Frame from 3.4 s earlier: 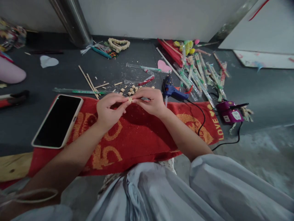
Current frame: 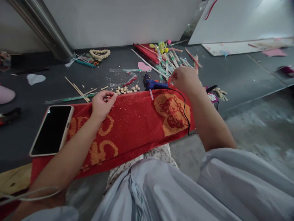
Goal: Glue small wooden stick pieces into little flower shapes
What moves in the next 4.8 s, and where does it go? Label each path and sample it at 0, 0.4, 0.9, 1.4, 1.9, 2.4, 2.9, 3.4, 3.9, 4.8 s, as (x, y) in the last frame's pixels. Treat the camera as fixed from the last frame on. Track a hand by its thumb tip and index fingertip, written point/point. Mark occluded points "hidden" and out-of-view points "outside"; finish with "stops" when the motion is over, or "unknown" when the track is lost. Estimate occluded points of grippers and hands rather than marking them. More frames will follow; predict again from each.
left hand: (116, 96)/(114, 95) (115, 96)/(113, 94) (114, 96)/(114, 94) (116, 97)/(115, 94) (116, 98)/(117, 97) (117, 97)/(118, 96) (119, 96)/(119, 98) (116, 94)/(117, 98) (117, 95)/(118, 99) (119, 96)/(119, 102)
right hand: (174, 80)/(170, 80) (120, 87)/(118, 88) (116, 95)/(117, 96) (115, 96)/(116, 96) (116, 97)/(117, 98) (118, 95)/(118, 96) (120, 96)/(117, 98) (121, 94)/(117, 96) (119, 96)/(118, 95) (120, 98)/(120, 101)

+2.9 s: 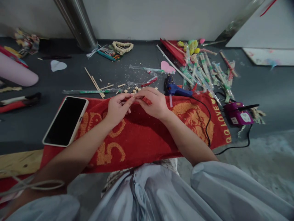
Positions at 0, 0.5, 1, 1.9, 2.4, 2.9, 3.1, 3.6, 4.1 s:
left hand: (137, 98)/(135, 98) (135, 96)/(134, 99) (136, 97)/(135, 100) (137, 98)/(135, 103) (137, 98)/(134, 101) (138, 97)/(134, 104) (139, 97)/(133, 104) (136, 96)/(133, 99) (135, 95)/(134, 95)
right hand: (138, 98)/(134, 99) (139, 96)/(135, 98) (137, 98)/(136, 97) (137, 100)/(137, 103) (137, 100)/(137, 100) (138, 99)/(136, 102) (137, 100)/(136, 102) (140, 97)/(139, 99) (137, 97)/(142, 100)

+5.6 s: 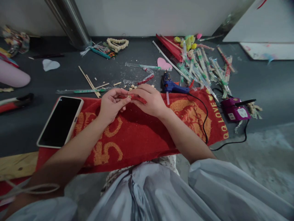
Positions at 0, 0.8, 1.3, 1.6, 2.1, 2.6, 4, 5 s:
small wooden stick flower: (130, 97) (130, 96) (131, 97) (131, 97) (149, 91) hidden hidden hidden
left hand: (133, 99)/(127, 94) (132, 97)/(129, 97) (133, 98)/(129, 98) (132, 97)/(129, 98) (127, 99)/(131, 97) (134, 106)/(137, 102) (134, 107)/(136, 99) (134, 107)/(137, 98)
right hand: (131, 98)/(128, 95) (132, 98)/(129, 95) (132, 99)/(129, 96) (134, 98)/(131, 97) (146, 89)/(145, 91) (147, 98)/(147, 99) (143, 98)/(142, 97) (146, 90)/(145, 91)

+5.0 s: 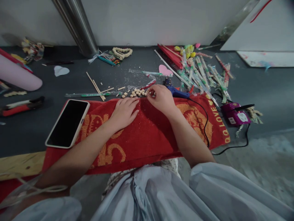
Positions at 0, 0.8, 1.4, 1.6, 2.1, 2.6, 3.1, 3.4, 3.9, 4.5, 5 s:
left hand: (137, 110)/(140, 102) (138, 110)/(140, 102) (137, 110)/(140, 102) (137, 110)/(140, 103) (136, 110)/(138, 104) (135, 111)/(140, 102) (131, 108)/(137, 107) (123, 106)/(130, 108) (110, 95)/(109, 92) (111, 92)/(112, 83) (123, 96)/(123, 96)
right hand: (149, 94)/(148, 95) (147, 98)/(144, 96) (146, 97)/(144, 99) (149, 94)/(147, 96) (127, 114)/(125, 110) (127, 113)/(126, 115) (135, 103)/(137, 105) (142, 97)/(144, 99) (148, 95)/(148, 98) (132, 120)/(135, 118) (124, 128)/(131, 124)

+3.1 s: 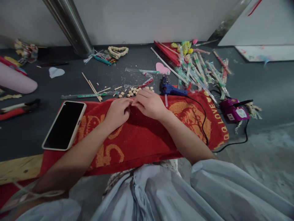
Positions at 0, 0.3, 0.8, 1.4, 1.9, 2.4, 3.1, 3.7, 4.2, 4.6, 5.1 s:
left hand: (128, 108)/(135, 106) (119, 106)/(127, 108) (106, 96)/(104, 93) (107, 93)/(108, 83) (120, 96)/(120, 95) (124, 99)/(128, 94) (129, 101)/(132, 96) (130, 101)/(131, 92) (131, 101)/(130, 87) (134, 99)/(132, 87) (134, 97)/(134, 90)
right hand: (131, 103)/(134, 104) (139, 96)/(141, 98) (145, 94)/(145, 97) (130, 119)/(133, 118) (122, 129)/(129, 124) (122, 124)/(128, 123) (123, 121)/(127, 120) stops

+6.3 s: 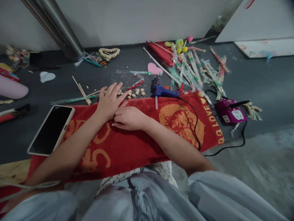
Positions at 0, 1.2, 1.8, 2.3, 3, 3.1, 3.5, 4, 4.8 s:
left hand: (126, 101)/(128, 92) (128, 101)/(129, 92) (131, 101)/(134, 96) (134, 100)/(138, 93) (140, 97)/(143, 88) (140, 97)/(144, 88) (136, 92)/(140, 87) (109, 87)/(109, 87) (116, 95)/(115, 95)

